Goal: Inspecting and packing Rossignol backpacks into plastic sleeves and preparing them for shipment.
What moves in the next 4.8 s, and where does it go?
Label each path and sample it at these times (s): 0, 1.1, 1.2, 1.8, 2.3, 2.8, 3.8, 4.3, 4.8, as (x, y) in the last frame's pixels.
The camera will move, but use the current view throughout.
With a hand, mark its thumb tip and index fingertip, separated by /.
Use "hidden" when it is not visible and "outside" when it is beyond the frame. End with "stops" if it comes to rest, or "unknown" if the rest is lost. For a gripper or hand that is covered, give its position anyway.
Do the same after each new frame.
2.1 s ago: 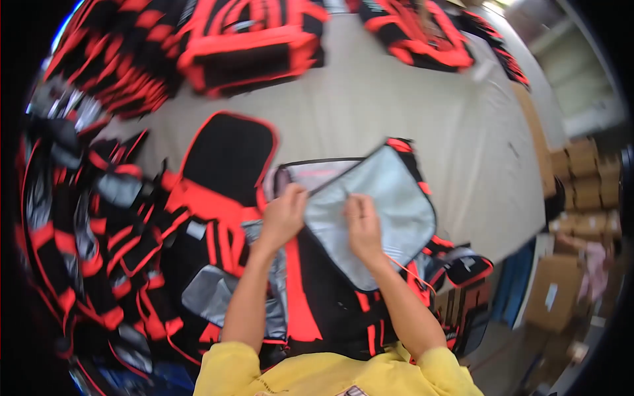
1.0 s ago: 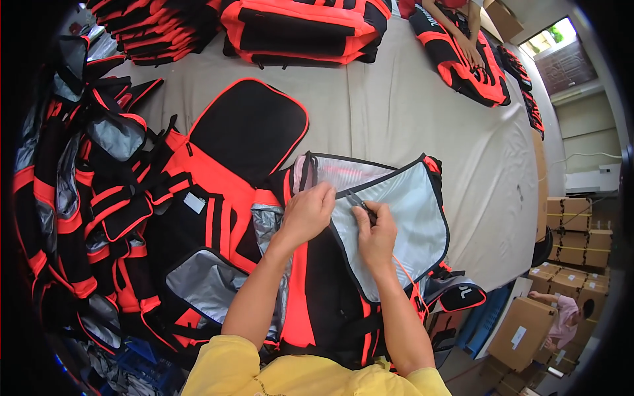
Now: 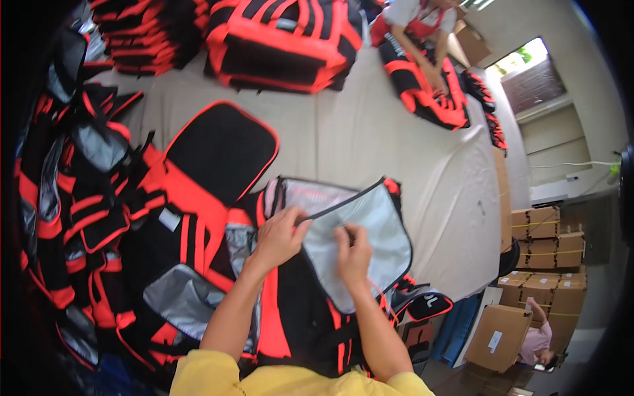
red and black Rossignol backpack: (322, 277) (324, 270) (332, 270) (332, 270) (322, 269) (348, 283) (330, 272) (334, 273) (323, 276)
small thread snips: (348, 236) (462, 329) (470, 347) hidden hidden hidden hidden hidden hidden
left hand: (308, 222)/(304, 217) (294, 131)/(278, 114) (313, 169)/(302, 147) (340, 22)/outside (324, 312)/(303, 307) (232, 181)/(240, 194) (249, 225)/(262, 230) (276, 247)/(286, 247) (365, 300)/(368, 286)
right hand: (339, 230)/(346, 227) (459, 324)/(465, 320) (469, 341)/(471, 339) (418, 298)/(421, 292) (415, 315)/(414, 313) (307, 358)/(303, 340) (429, 198)/(435, 187) (407, 204)/(387, 210) (379, 253)/(380, 232)

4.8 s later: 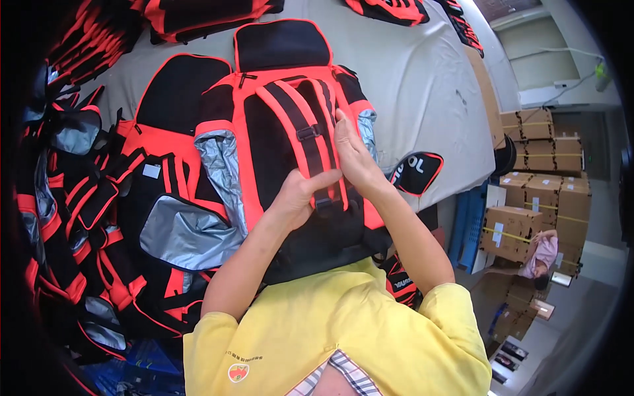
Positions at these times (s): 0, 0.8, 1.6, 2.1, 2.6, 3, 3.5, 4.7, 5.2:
red and black Rossignol backpack: (292, 163) (328, 178) (350, 176) (353, 170) (355, 177) (342, 183) (322, 190) (307, 190) (311, 187)
left hand: (336, 172)/(339, 161) (315, 96)/(313, 92) (295, 137)/(308, 131) (299, 149)/(302, 144) (285, 72)/(287, 75) (294, 79)/(295, 79) (342, 95)/(330, 92) (293, 236)/(281, 216) (290, 258)/(283, 231)
right hand: (337, 121)/(340, 109) (394, 226)/(395, 220) (353, 226)/(356, 210) (362, 220)/(363, 204) (400, 212)/(394, 202) (363, 201)/(371, 192) (340, 251)/(340, 237) (375, 196)/(365, 202) (404, 223)/(400, 220)

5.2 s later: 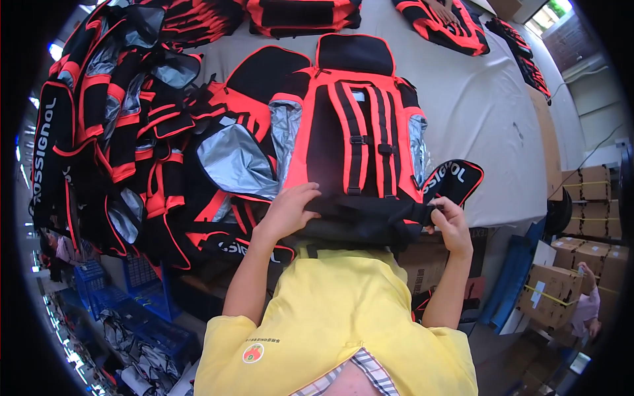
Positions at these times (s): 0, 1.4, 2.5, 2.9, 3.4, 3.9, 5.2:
red and black Rossignol backpack: (352, 153) (368, 154) (389, 160) (446, 199) (399, 174) (373, 160) (370, 157)
left hand: (317, 216)/(319, 189) (305, 203)/(311, 201) (367, 217)/(379, 206) (411, 246)/(446, 236) (380, 199)/(386, 197) (310, 186)/(319, 184) (366, 191)/(364, 170)
right hand: (431, 211)/(427, 208) (415, 211)/(409, 212) (385, 227)/(388, 227) (444, 281)/(435, 245) (400, 267)/(410, 240) (415, 242)/(426, 228) (421, 197)/(415, 182)

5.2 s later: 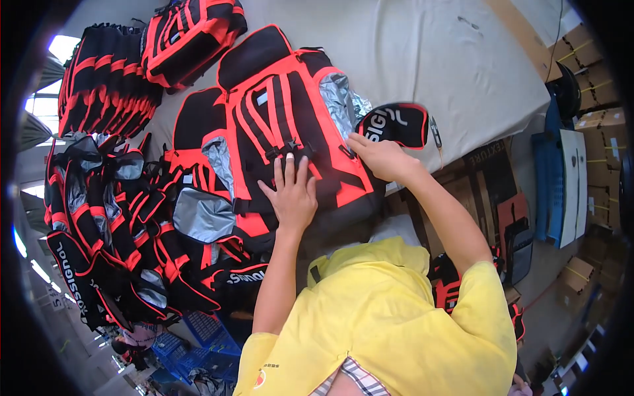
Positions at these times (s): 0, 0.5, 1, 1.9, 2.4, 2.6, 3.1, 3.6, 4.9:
red and black Rossignol backpack: (292, 148) (293, 143) (296, 132) (292, 120) (290, 129) (290, 123) (295, 123) (289, 125) (285, 150)
left hand: (308, 181)/(296, 163) (300, 182)/(284, 166) (376, 184)/(373, 159) (378, 187)/(384, 169) (336, 150)/(312, 129) (321, 149)/(308, 128) (333, 141)/(327, 153) (336, 140)/(330, 154) (267, 224)/(245, 202)
right hand: (370, 157)/(355, 145) (407, 200)/(412, 196) (437, 149)/(435, 158) (425, 165)/(419, 155) (428, 162)/(422, 151) (428, 163)/(423, 149) (425, 162)/(420, 149) (424, 158)/(418, 143) (386, 179)/(395, 159)

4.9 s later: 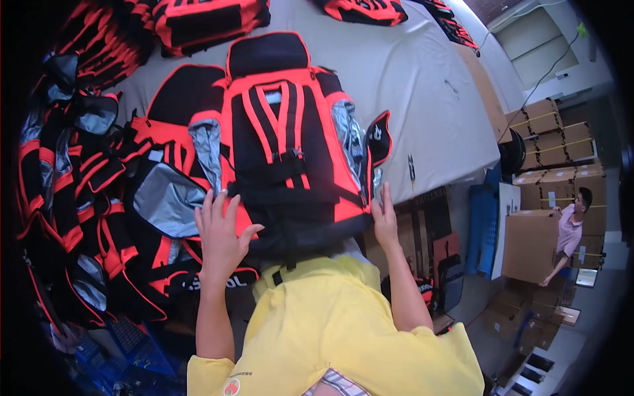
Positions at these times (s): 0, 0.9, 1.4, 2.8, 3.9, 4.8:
red and black Rossignol backpack: (287, 153) (271, 143) (272, 139) (273, 144) (280, 152) (305, 148)
left hand: (257, 227)/(235, 199) (255, 199)/(244, 182) (253, 206)/(243, 192) (263, 200)/(251, 179) (304, 244)/(301, 214) (268, 105)/(258, 105)
right hand: (370, 200)/(377, 184) (320, 84)/(323, 84) (314, 70)/(309, 71) (330, 70)/(330, 81) (355, 244)/(361, 238) (311, 212)/(304, 191)

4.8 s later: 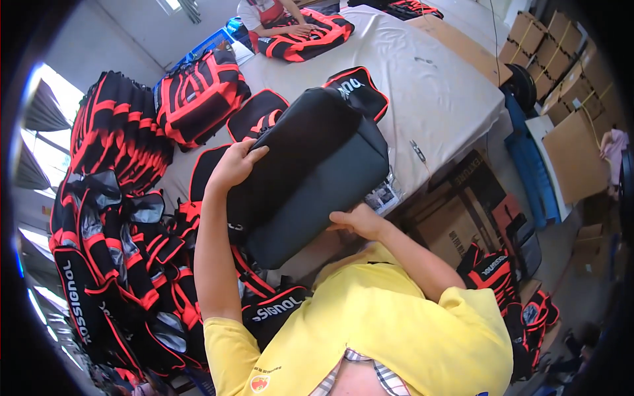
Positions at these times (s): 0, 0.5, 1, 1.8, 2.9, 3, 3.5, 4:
red and black Rossignol backpack: (307, 168) (314, 161) (250, 158) (297, 182) (287, 182) (285, 183) (302, 188) (309, 196)
left hand: (266, 149)/(262, 152) (291, 159)/(285, 158) (298, 238)/(298, 234) (298, 260)/(289, 257) (320, 251)/(309, 247) (318, 248)/(307, 247) (306, 252)/(303, 236) (311, 265)/(316, 242)
right hand: (331, 215)/(324, 202) (328, 185)/(325, 178) (294, 219)/(252, 188) (364, 209)/(364, 184) (294, 184)/(290, 164) (310, 208)/(302, 189) (388, 273)/(375, 257) (401, 260)/(396, 248)

